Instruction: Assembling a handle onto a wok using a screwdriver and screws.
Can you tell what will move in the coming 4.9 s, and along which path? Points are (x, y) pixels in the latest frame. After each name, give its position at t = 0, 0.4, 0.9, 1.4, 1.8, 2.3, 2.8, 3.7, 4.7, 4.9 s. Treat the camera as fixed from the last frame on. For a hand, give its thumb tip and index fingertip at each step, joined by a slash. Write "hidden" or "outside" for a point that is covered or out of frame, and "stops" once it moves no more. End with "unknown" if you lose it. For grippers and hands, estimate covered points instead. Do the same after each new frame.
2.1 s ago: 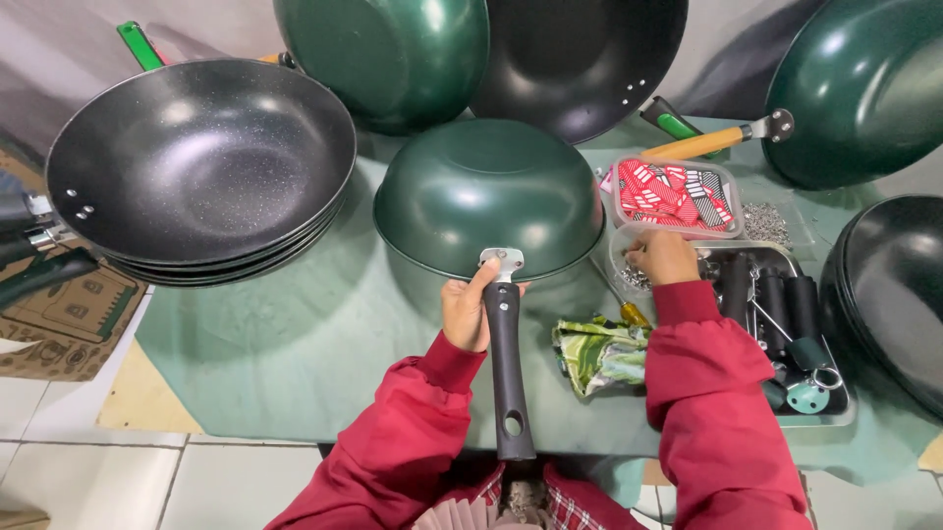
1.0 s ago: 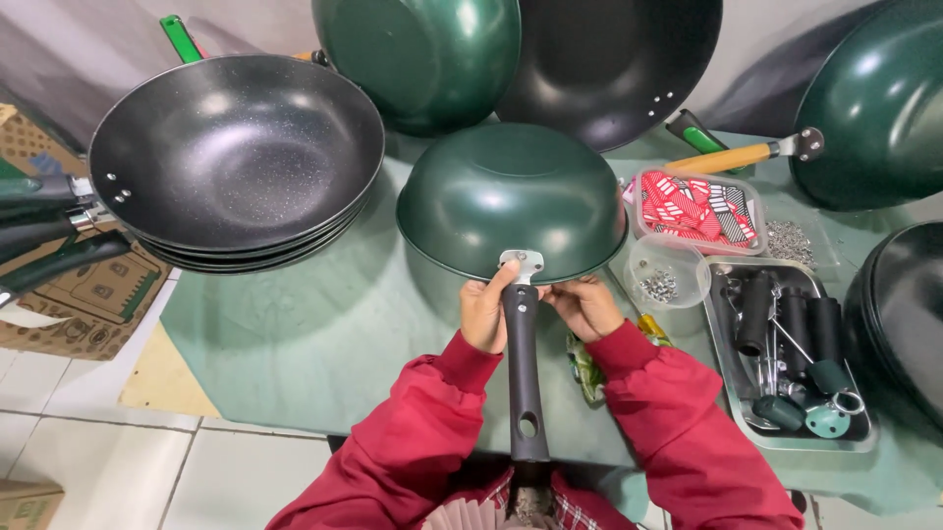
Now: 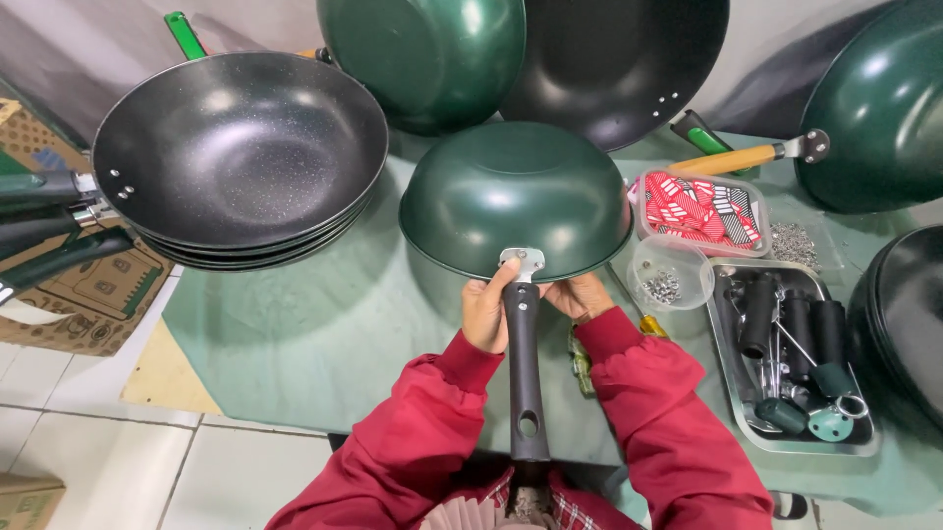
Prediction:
left hand: (527, 262)/(527, 267) (529, 255)/(529, 265) (521, 266)/(524, 272) (520, 267)/(521, 265) (518, 266)/(521, 266) (516, 264)/(520, 280) (515, 260)/(523, 279) (518, 260)/(530, 278) (517, 261)/(523, 286) (517, 261)/(523, 289)
right hand: (539, 259)/(533, 245) (542, 265)/(537, 250) (580, 312)/(566, 313) (657, 272)/(652, 268) (642, 282)/(644, 275) (652, 264)/(651, 259) (641, 269)/(641, 263) (676, 266)/(676, 263) (606, 247)/(607, 237) (556, 266)/(551, 259)

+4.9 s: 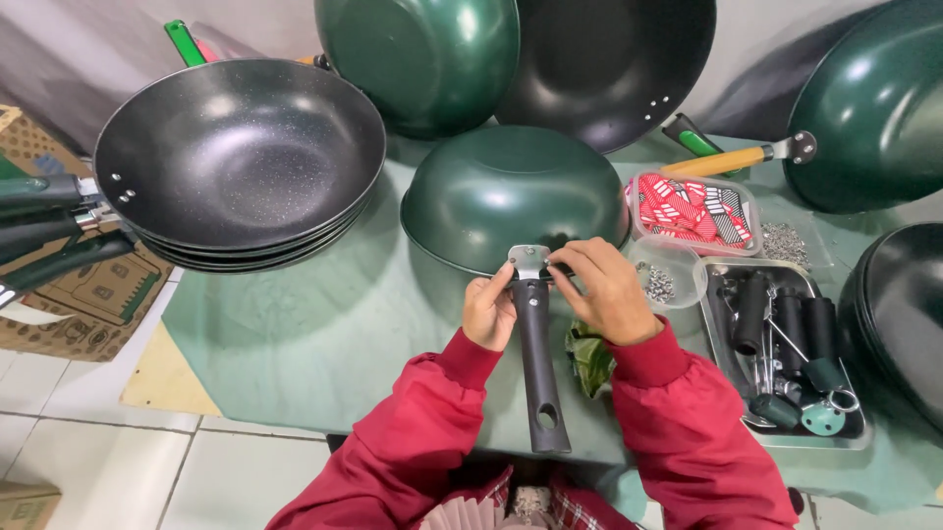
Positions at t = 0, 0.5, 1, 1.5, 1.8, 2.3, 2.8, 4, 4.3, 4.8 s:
right hand: (555, 264)/(550, 257) (548, 259)/(544, 257) (550, 252)/(542, 249) (539, 266)/(546, 247) (544, 259)/(544, 254) (591, 264)/(553, 262) (592, 268)/(549, 260) (553, 264)/(557, 259) stops

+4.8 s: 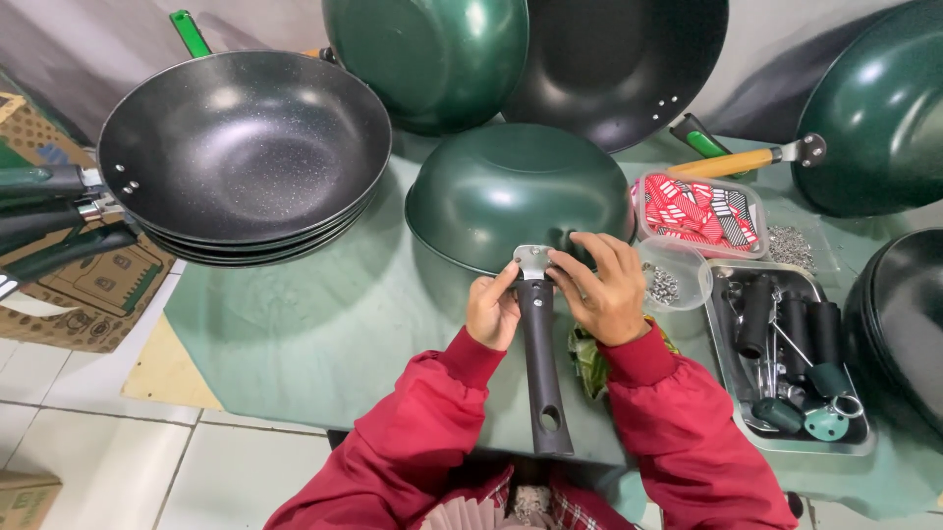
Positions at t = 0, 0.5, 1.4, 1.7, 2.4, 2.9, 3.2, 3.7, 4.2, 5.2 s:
left hand: (522, 261)/(525, 284) (521, 259)/(527, 285) (523, 262)/(533, 278) (521, 261)/(532, 279) (522, 261)/(534, 274) (522, 259)/(533, 275) (521, 261)/(534, 273) (520, 264)/(533, 261) (527, 262)/(538, 253) (529, 263)/(537, 252)
right hand: (554, 262)/(554, 255) (555, 260)/(553, 256) (553, 261)/(558, 258) (554, 262)/(558, 258) (653, 249)/(660, 247) (663, 269)/(669, 267) (654, 265)/(658, 260) (569, 295)/(557, 280) (543, 275)/(539, 254) (556, 281)/(550, 266)

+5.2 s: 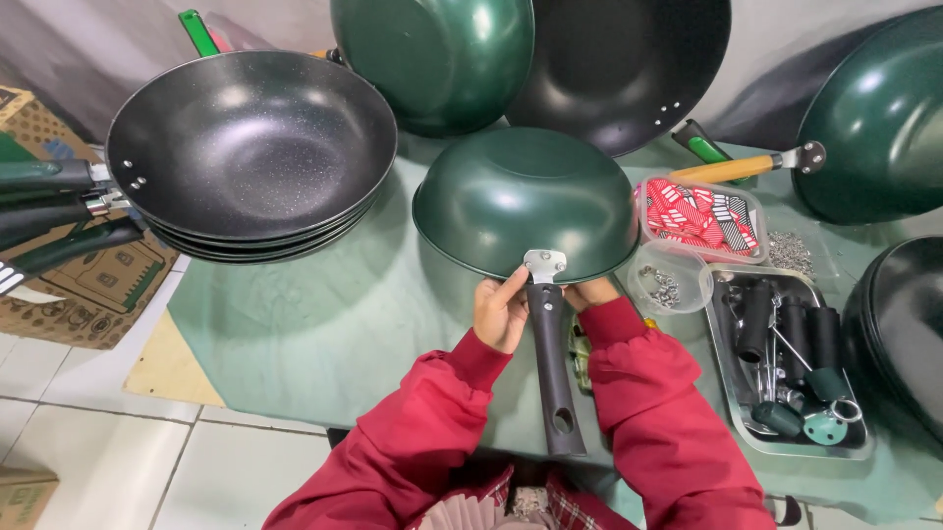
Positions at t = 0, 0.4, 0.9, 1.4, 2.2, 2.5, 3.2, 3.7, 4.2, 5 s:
left hand: (532, 270)/(539, 259) (528, 271)/(534, 260) (530, 271)/(530, 258) (520, 274)/(521, 263) (518, 273)/(524, 269) (517, 276)/(524, 276) stops
right hand: (557, 288)/(552, 273) (621, 308)/(605, 296) (661, 276)/(668, 272) (661, 277)/(671, 273) (537, 267)/(535, 266) (530, 271)/(527, 273) (523, 273)/(526, 271) (517, 275)/(539, 272) (520, 283)/(523, 271) (533, 275)/(526, 271)

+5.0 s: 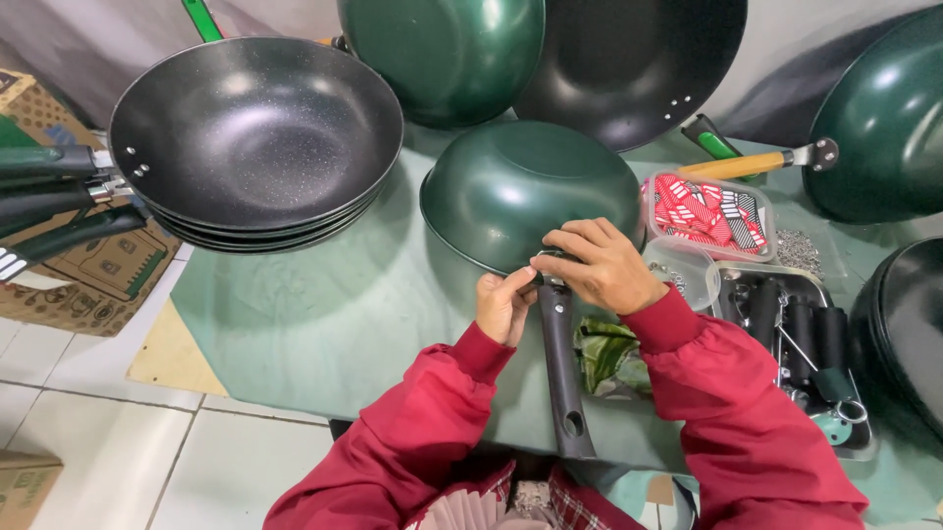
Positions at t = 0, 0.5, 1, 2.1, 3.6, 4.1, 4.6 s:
small green wok: (530, 200) (531, 200) (531, 201) (531, 200) (531, 210) (530, 218) (528, 220)
black and green wok handle: (561, 362) (560, 361) (561, 363) (561, 363) (553, 372) (550, 382) (551, 383)
left hand: (531, 274)/(532, 273) (532, 272)/(532, 273) (532, 270)/(532, 273) (532, 271)/(531, 274) (514, 271)/(504, 286) (514, 285)/(500, 295) (515, 287)/(502, 295)
right hand: (546, 265)/(538, 261) (542, 265)/(536, 258) (537, 265)/(535, 255) (578, 262)/(539, 264) (541, 276)/(535, 279) (532, 297)/(532, 294) (530, 298)/(534, 291)

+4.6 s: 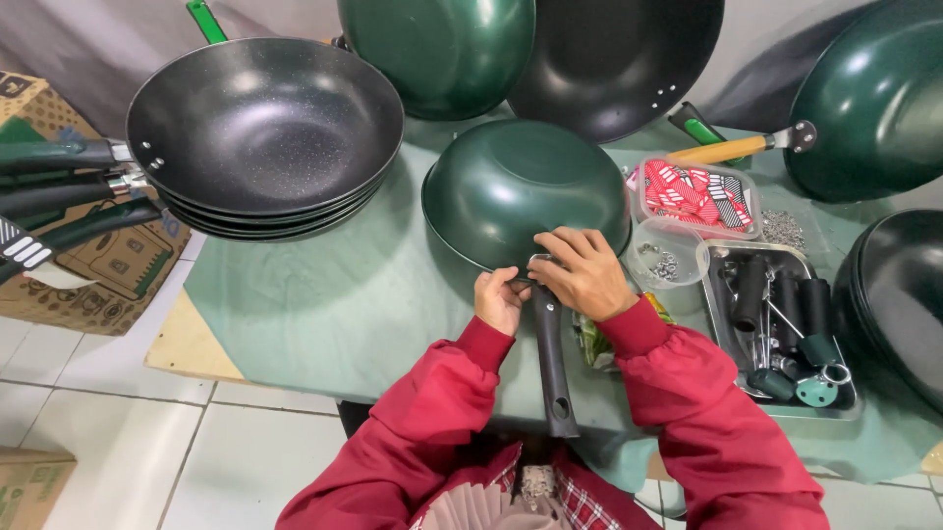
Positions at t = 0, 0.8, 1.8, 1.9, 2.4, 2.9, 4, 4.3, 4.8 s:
small green wok: (526, 200) (525, 201) (524, 201) (524, 203) (543, 203) (570, 190) (519, 204) (530, 206) (534, 205)
black and green wok handle: (553, 353) (551, 354) (543, 353) (541, 355) (540, 366) (440, 347) (344, 289) (350, 259) (351, 243)
left hand: (515, 267)/(503, 276) (515, 269)/(507, 277) (502, 268)/(498, 273) (501, 268)/(497, 275) (482, 294)/(412, 247) (487, 246)/(461, 207) (461, 275)/(449, 267) (462, 263)/(456, 261) (434, 261)/(442, 269)
right hand: (530, 268)/(534, 262) (536, 262)/(536, 260) (589, 264)/(581, 285) (590, 261)/(579, 279) (601, 256)/(592, 281) (590, 234)/(563, 250) (593, 285)/(599, 264) (599, 286)/(604, 267) (669, 292)/(663, 277)

